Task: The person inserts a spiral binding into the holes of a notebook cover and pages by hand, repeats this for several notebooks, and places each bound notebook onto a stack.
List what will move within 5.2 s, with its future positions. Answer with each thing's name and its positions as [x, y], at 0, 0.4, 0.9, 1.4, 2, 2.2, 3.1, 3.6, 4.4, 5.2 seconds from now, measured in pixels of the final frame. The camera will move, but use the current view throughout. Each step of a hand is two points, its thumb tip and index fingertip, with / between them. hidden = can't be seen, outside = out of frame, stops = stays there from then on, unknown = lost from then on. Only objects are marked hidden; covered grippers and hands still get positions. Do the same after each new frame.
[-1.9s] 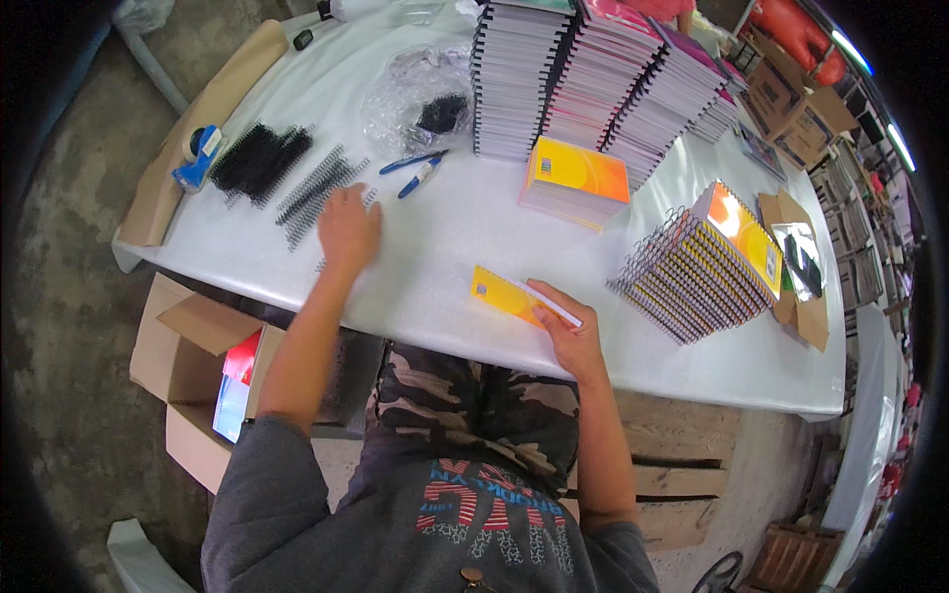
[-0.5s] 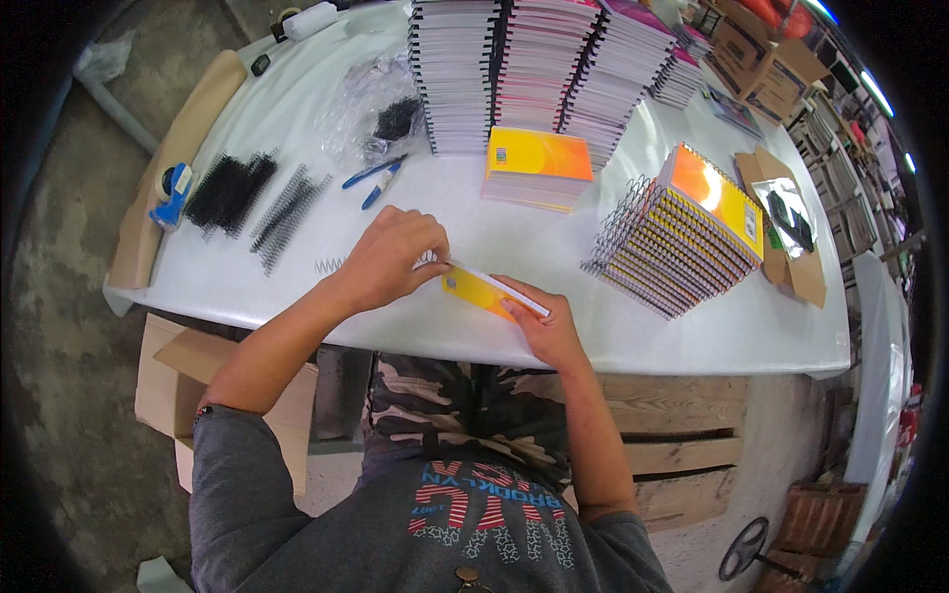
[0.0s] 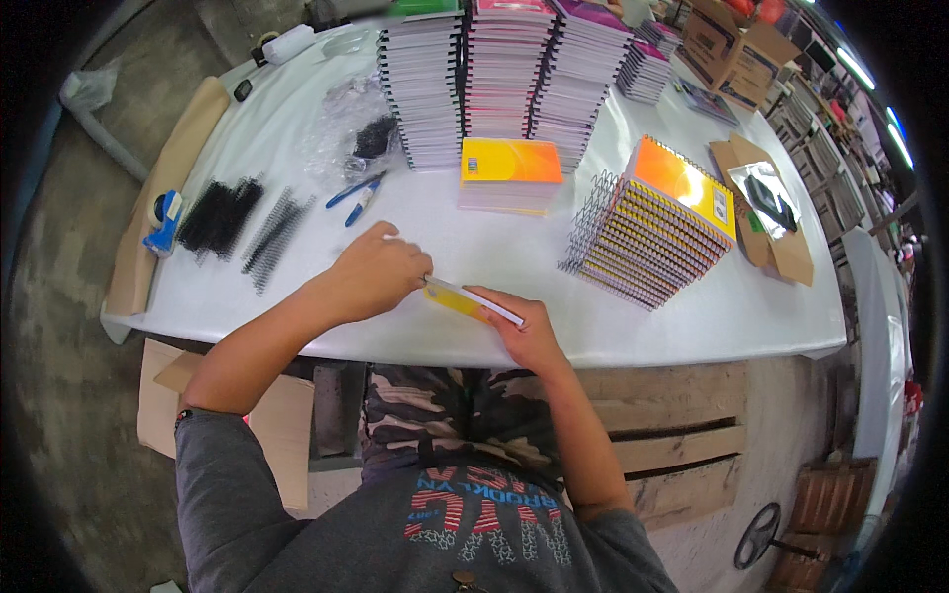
yellow-orange notebook: [472, 304] [472, 314] [445, 331] [447, 345] [446, 349] [444, 343] [430, 305] [432, 314] [433, 310] [442, 315]
black spiral coil: [385, 270] [395, 267] [388, 282] [379, 299] [382, 295] [402, 307] [409, 289] [416, 288] [416, 299] [420, 304]
left hand: [417, 289]/[424, 269] [445, 316]/[439, 245] [448, 386]/[418, 306] [447, 374]/[398, 282] [464, 388]/[425, 287] [460, 384]/[421, 278] [474, 286]/[442, 291] [489, 300]/[465, 245] [458, 324]/[465, 308] [461, 323]/[463, 311]
right hand: [484, 312]/[472, 288] [477, 323]/[465, 298] [465, 338]/[450, 313] [460, 354]/[435, 324] [444, 355]/[429, 319] [441, 352]/[430, 317] [437, 321]/[433, 306] [444, 329]/[433, 315] stops

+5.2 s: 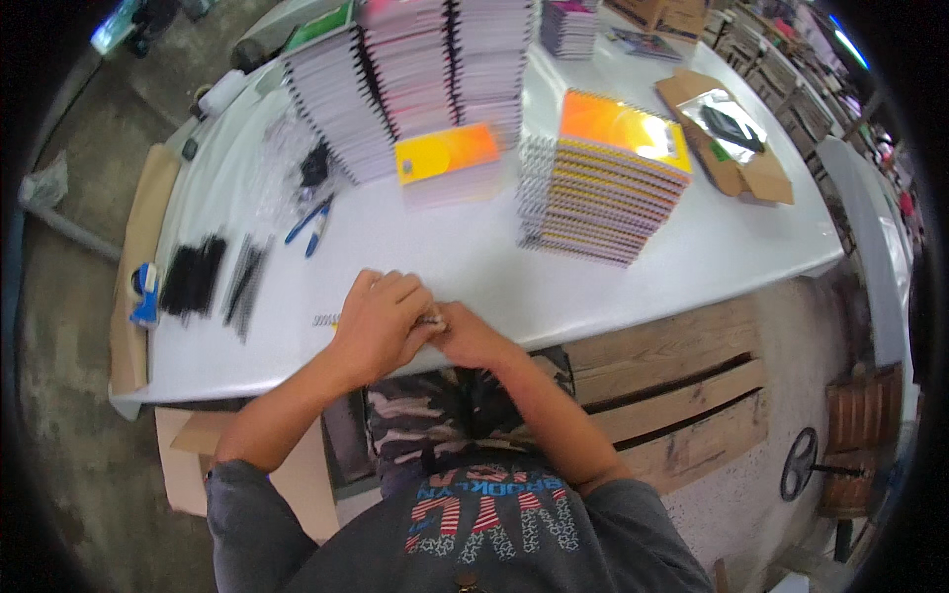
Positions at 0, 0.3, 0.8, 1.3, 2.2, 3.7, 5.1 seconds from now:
yellow-orange notebook: [408, 323] [473, 297] [632, 123] [629, 127] stops
yellow-orange notebook: [446, 153] [446, 153] [446, 153] [446, 153] [445, 301] [468, 301] [457, 290]
black spiral coil: [380, 319] [467, 259] [622, 147] [615, 151] stops
clear plastic bag of black coil scraps: [297, 160] [297, 160] [297, 160] [297, 160] [297, 160] [279, 152] [224, 193]
left hand: [427, 327]/[426, 315] [432, 293]/[435, 251] [570, 123]/[554, 99] [546, 113]/[542, 106] [419, 311]/[413, 283] [323, 152]/[296, 143] [336, 291]/[334, 288]
right hand: [416, 333]/[410, 320] [504, 293]/[510, 252] [685, 170]/[677, 140] [684, 157]/[690, 141] [450, 312]/[436, 290] [481, 310]/[475, 293] [467, 298]/[456, 277]

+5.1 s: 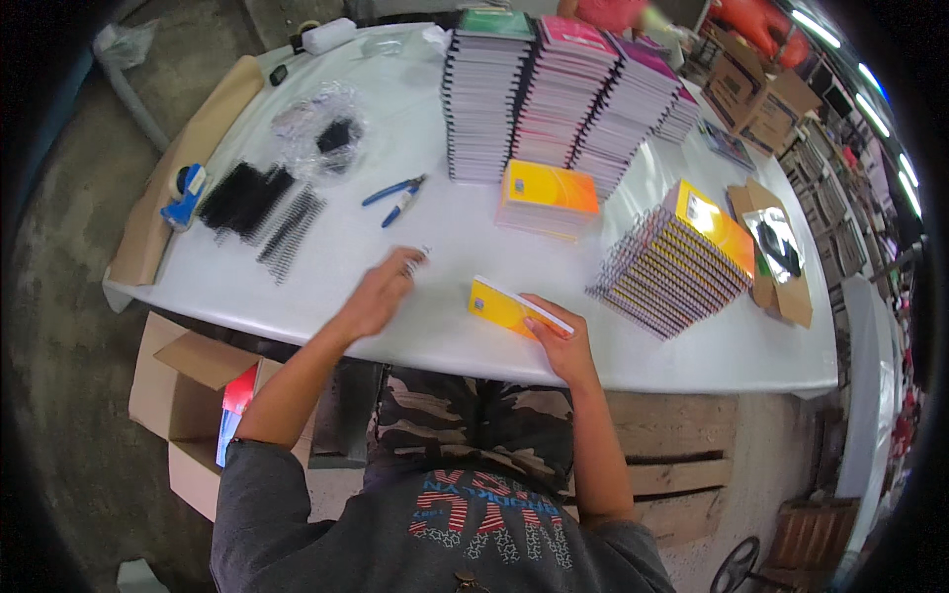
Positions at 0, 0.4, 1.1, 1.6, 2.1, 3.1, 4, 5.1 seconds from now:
yellow-orange notebook: [517, 310] [516, 310] [510, 313] [506, 311] [501, 326] [474, 350] [467, 330] [493, 329]
black spiral coil: [393, 282] [436, 280] [429, 268] [429, 265] [430, 281] [434, 311] [459, 317] [480, 317]
left hand: [409, 269]/[404, 265] [456, 278]/[454, 285] [463, 295]/[472, 277] [465, 298]/[475, 271] [456, 316]/[465, 290] [469, 398]/[465, 326] [495, 417]/[502, 350] [524, 344]/[515, 333]
right hand: [528, 321]/[523, 298] [526, 323]/[521, 298] [518, 328]/[512, 303] [519, 327]/[511, 303] [511, 337]/[503, 312] [492, 360]/[477, 327] [479, 347]/[475, 320] [491, 341]/[483, 329]

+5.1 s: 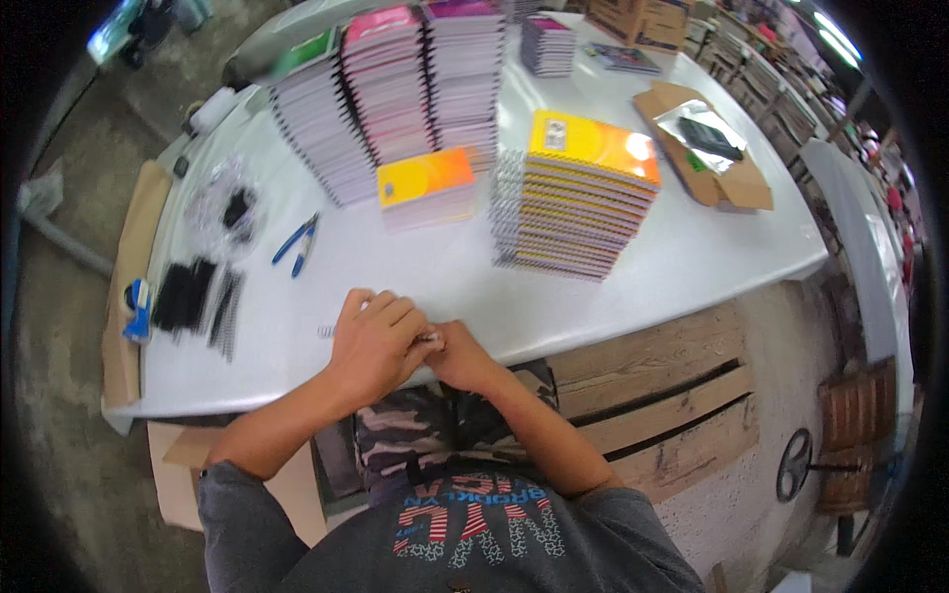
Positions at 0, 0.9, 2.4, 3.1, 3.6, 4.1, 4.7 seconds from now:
yellow-orange notebook: [408, 339] [551, 62] [578, 141] stops
yellow-orange notebook: [426, 176] [426, 176] [402, 328] [416, 325] [416, 321] [416, 324] [407, 343]
black spiral coil: [381, 335] [609, 58] [582, 116] stops
black spiral coil: hidden hidden hidden [270, 307] [340, 328] [315, 308] [332, 305]
left hand: [436, 345]/[421, 338] [540, 118]/[535, 93] [381, 339]/[375, 310] [272, 294]/[269, 293] [352, 313]/[354, 326] [360, 314]/[354, 289] [418, 409]/[385, 338]
right hand: [416, 349]/[407, 340] [665, 166]/[697, 150] [424, 330]/[409, 311] [438, 328]/[425, 307] [436, 328]/[427, 306] [436, 329]/[424, 309] [427, 349]/[414, 327]

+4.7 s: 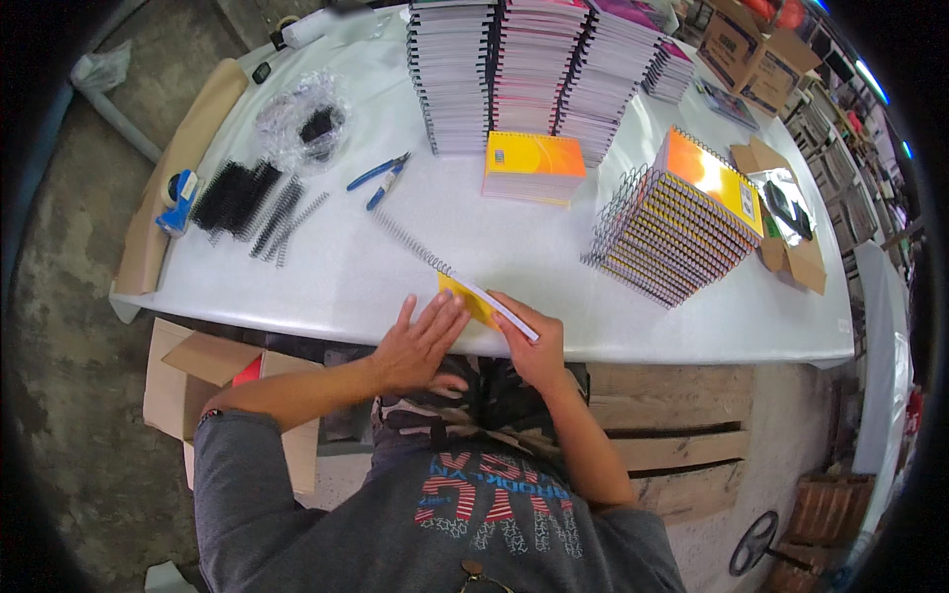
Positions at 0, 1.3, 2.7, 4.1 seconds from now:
yellow-orange notebook: [485, 307] [478, 342] [485, 298] [517, 313]
black spiral coil: [414, 246] [416, 304] [456, 280] [490, 300]
left hand: [463, 375]/[456, 295] [485, 336]/[415, 254] [498, 319]/[513, 302] [543, 325]/[538, 313]
right hand: [497, 319]/[492, 294] [476, 343]/[460, 315] [481, 312]/[480, 298] [506, 322]/[499, 311]

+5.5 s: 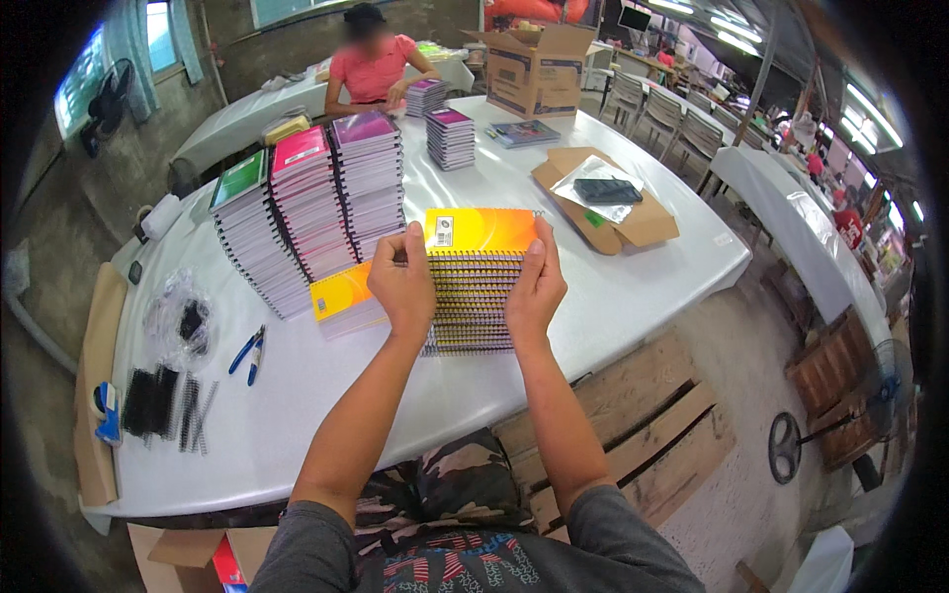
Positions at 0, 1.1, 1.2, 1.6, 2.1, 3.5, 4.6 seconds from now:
yellow-orange notebook: [342, 291] [372, 407] [373, 410] [375, 408] [380, 407] [374, 412] [372, 440]
black spiral coil: hidden [188, 412] [188, 412] [188, 412] [189, 412] [287, 413] [289, 434]
left hand: [417, 229]/[418, 244] [344, 425]/[337, 397] [344, 426]/[337, 399] [211, 401]/[203, 396] [206, 402]/[201, 409] [322, 416]/[318, 397] [359, 450]/[294, 405]
right hand: [537, 243]/[542, 220] [374, 418]/[360, 398] [374, 418]/[359, 399] [381, 413]/[369, 400] [385, 412]/[372, 398] [382, 416]/[367, 401] [372, 443]/[355, 427]

